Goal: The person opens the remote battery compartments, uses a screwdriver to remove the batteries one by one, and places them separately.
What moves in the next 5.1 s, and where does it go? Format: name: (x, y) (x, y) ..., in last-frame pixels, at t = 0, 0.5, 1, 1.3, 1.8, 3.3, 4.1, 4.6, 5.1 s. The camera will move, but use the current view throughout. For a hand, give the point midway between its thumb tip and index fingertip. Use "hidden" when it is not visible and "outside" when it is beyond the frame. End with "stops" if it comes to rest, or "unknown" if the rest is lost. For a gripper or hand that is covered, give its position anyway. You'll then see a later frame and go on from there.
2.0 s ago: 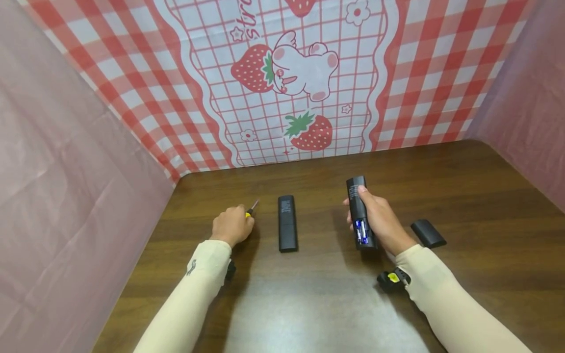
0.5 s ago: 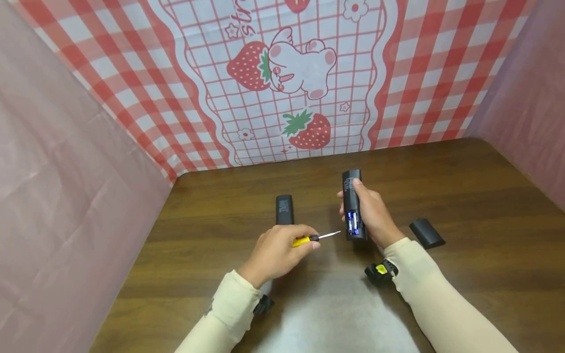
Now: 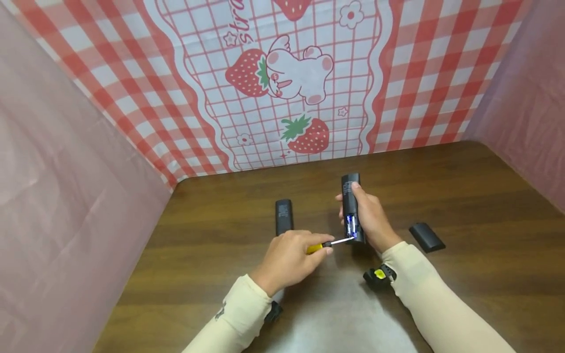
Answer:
yellow-handled screwdriver: (324, 245) (325, 248) (329, 248) (331, 246) (332, 247) (332, 246) (329, 242) (329, 243) (334, 238)
black remote with open battery compartment: (352, 209) (351, 211) (350, 213) (350, 214) (350, 216) (351, 218) (356, 218) (362, 216) (362, 216)
right hand: (350, 189) (347, 194) (347, 196) (347, 198) (348, 201) (349, 204) (354, 202) (361, 199) (361, 200)

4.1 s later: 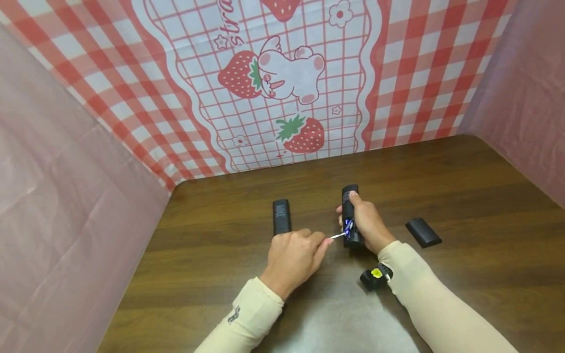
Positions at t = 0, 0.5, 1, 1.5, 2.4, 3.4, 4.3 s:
yellow-handled screwdriver: (325, 240) (324, 241) (329, 236) (334, 236) (337, 239) (322, 233) (324, 228)
blue and silver battery: (350, 227) (356, 227) (356, 228) (358, 230) (358, 293) stops
blue and silver battery: (346, 229) (353, 227) (354, 226) (356, 226) (359, 230) (353, 228) (352, 229)
left hand: (330, 242) (334, 241) (337, 238) (343, 236) (344, 240) (332, 231) (328, 230)

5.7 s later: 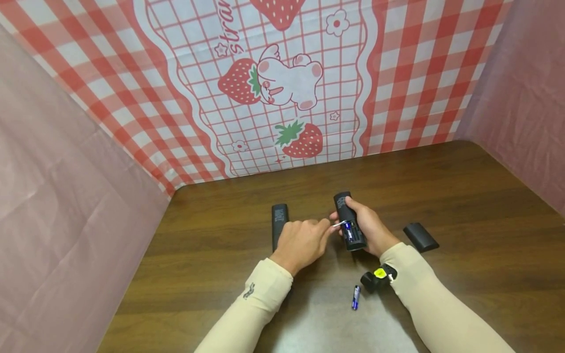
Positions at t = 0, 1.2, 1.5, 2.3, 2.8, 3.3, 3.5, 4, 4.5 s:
right hand: (345, 204) (341, 209) stops

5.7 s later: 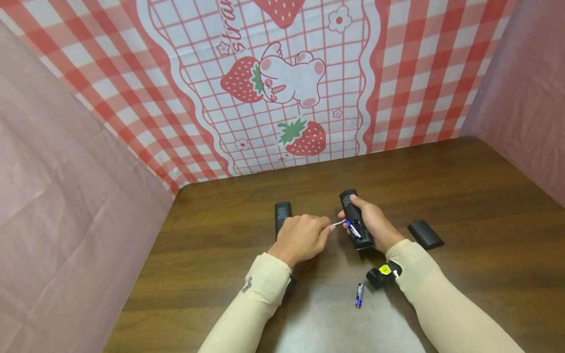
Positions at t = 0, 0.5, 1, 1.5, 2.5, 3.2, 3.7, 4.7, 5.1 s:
yellow-handled screwdriver: (327, 228) (329, 234) (333, 234) (335, 236) (320, 233) (300, 230) (280, 221) (252, 219) (248, 223)
blue and silver battery: (354, 229) (357, 227) (348, 230) (341, 192) stops
left hand: (334, 230) (336, 235) (340, 236) (341, 237) (329, 235) (312, 230) (292, 221) (266, 215) (261, 218)

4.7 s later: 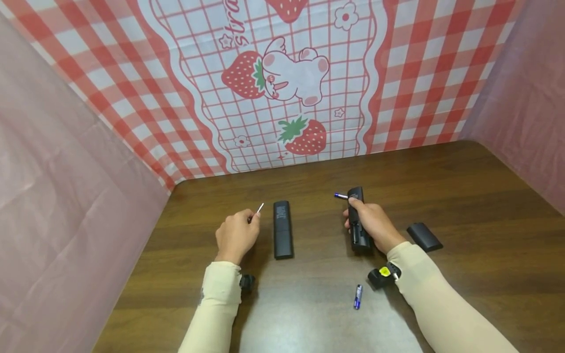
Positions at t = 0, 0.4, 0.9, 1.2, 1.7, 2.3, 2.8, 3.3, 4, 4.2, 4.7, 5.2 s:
yellow-handled screwdriver: (251, 218) (246, 222) (239, 224) (237, 224) (235, 226) (234, 228) (231, 228) (226, 229) (222, 236) (222, 239) (223, 246) (228, 249)
left hand: (265, 214) (260, 218) (254, 219) (252, 219) (249, 221) (250, 222) (251, 222) (248, 220) (245, 224) (241, 228) (243, 227) (243, 221)
right hand: (353, 205) (352, 205) (352, 209) (353, 210) (356, 216) (362, 211) (354, 210) (320, 222) (304, 230) (301, 231) (293, 233) (289, 232)

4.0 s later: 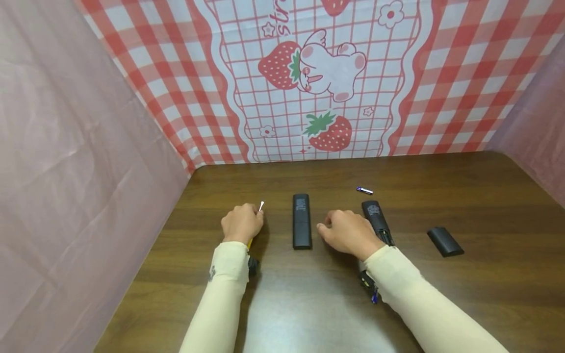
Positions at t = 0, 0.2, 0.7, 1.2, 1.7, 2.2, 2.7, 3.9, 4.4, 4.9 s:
yellow-handled screwdriver: (255, 222) (255, 225) (256, 232) (262, 234) stops
black remote with closed cover: (302, 221) (302, 221) (302, 221) (302, 221) (302, 221) (301, 221) (301, 221) (311, 220) (317, 217) (321, 220)
left hand: (266, 214) (263, 217) (264, 217) (265, 210) (280, 203) (286, 206) (290, 206) (303, 209) (316, 207) (321, 205)
right hand: (327, 224) (324, 225) (316, 227) (311, 225) (309, 223) (305, 222) (303, 224) (315, 224) (322, 224) (325, 228)

